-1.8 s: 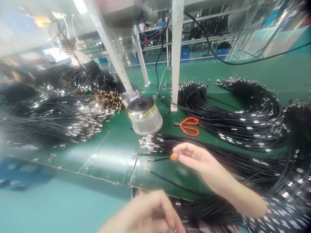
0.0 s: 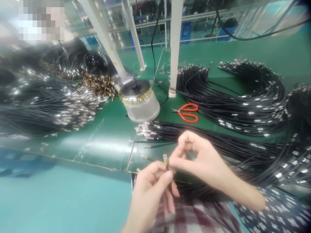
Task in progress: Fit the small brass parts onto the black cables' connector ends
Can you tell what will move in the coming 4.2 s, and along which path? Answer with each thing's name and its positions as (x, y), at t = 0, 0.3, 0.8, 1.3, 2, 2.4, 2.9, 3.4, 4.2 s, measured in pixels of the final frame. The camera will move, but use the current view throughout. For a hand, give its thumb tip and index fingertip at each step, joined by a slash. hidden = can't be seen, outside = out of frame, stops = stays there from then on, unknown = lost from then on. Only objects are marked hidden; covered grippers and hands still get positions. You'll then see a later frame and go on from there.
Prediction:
black cable with metal connector: (168, 170) (168, 169) (167, 171) (166, 170) (170, 175) (167, 172) (166, 171) (167, 171) (154, 189)
left hand: (173, 169)/(172, 177) (173, 168)/(172, 176) (169, 164)/(171, 179) (172, 167)/(167, 171) (172, 167)/(172, 177) (169, 165)/(165, 169) (167, 164)/(168, 168) (168, 162)/(169, 170) (143, 177)/(149, 186)
right hand: (173, 160)/(183, 152) (174, 162)/(182, 151) (171, 163)/(179, 153) (170, 161)/(177, 150) (167, 160)/(182, 151) (168, 163)/(184, 158) (165, 160)/(181, 152) (165, 158)/(176, 151) (177, 172)/(173, 168)

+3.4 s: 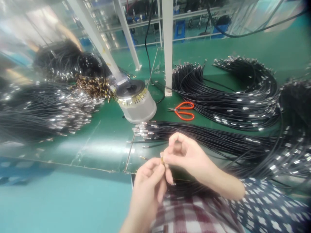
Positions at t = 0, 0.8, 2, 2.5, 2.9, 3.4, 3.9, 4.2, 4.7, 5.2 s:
small bunch of black cables: hidden hidden (180, 127) (182, 122) (187, 116) (171, 142) (159, 147) (154, 153) (146, 165) (139, 169)
black cable with metal connector: (164, 170) (152, 189) hidden hidden hidden hidden hidden hidden hidden hidden
left hand: (165, 161)/(167, 169) (141, 177)/(148, 186) unknown
right hand: (161, 158)/(173, 149) (175, 170)/(171, 166) (195, 132)/(197, 131) (192, 128)/(192, 129) (207, 133)/(199, 136) (189, 149)/(185, 146) (171, 158)/(178, 173) (172, 176)/(176, 184) (157, 151)/(161, 153) (150, 153)/(158, 158)

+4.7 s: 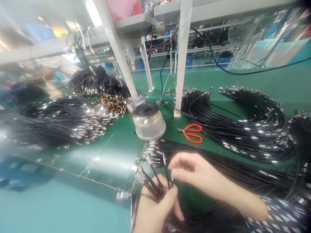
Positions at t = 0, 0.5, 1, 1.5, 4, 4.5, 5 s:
orange-handled scissors: (191, 133) (191, 133) (191, 133) (190, 135) (210, 179) (191, 158) (175, 158)
small bunch of black cables: (156, 186) (150, 189) (151, 192) (154, 192) (154, 197) (156, 201) (154, 204)
left hand: (177, 185)/(172, 192) (171, 187)/(176, 191) (176, 185)/(178, 187) (182, 191)/(180, 195) (179, 203)/(181, 206) (182, 225)/(187, 229) (181, 220)/(181, 227)
right hand: (170, 173)/(173, 175) (164, 174)/(170, 181) (194, 138)/(190, 135) (196, 138)/(193, 133) (198, 182)/(211, 183) (176, 172)/(184, 169) (164, 175)/(171, 165)

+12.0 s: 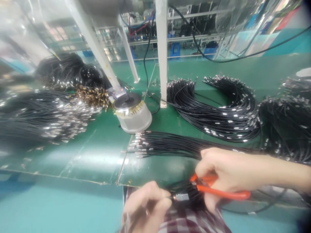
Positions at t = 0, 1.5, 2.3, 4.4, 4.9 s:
orange-handled scissors: (211, 188) (175, 122) stops
small bunch of black cables: (148, 210) (141, 174) (138, 174) hidden hidden
left hand: (163, 201)/(166, 204) (134, 154)/(146, 153) (136, 157)/(147, 154) unknown
right hand: (206, 215)/(224, 191) (150, 167)/(161, 163) (162, 185)/(169, 181) (142, 102)/(143, 102) (140, 98)/(142, 102)

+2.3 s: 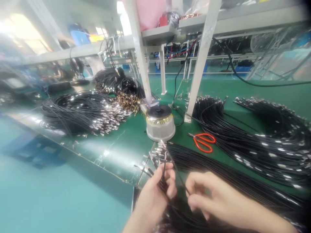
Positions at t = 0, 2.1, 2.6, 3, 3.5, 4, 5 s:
small bunch of black cables: (163, 181) hidden hidden hidden (157, 185) (158, 188) (159, 191)
small brass-colored strip: hidden hidden hidden (168, 114) (184, 174) (181, 185) (181, 187)
right hand: (186, 202)/(194, 201) (170, 113)/(171, 113) (171, 110)/(171, 113) (169, 116)/(168, 113) (185, 178)/(191, 184) (180, 187)/(186, 193) (181, 188)/(188, 195)

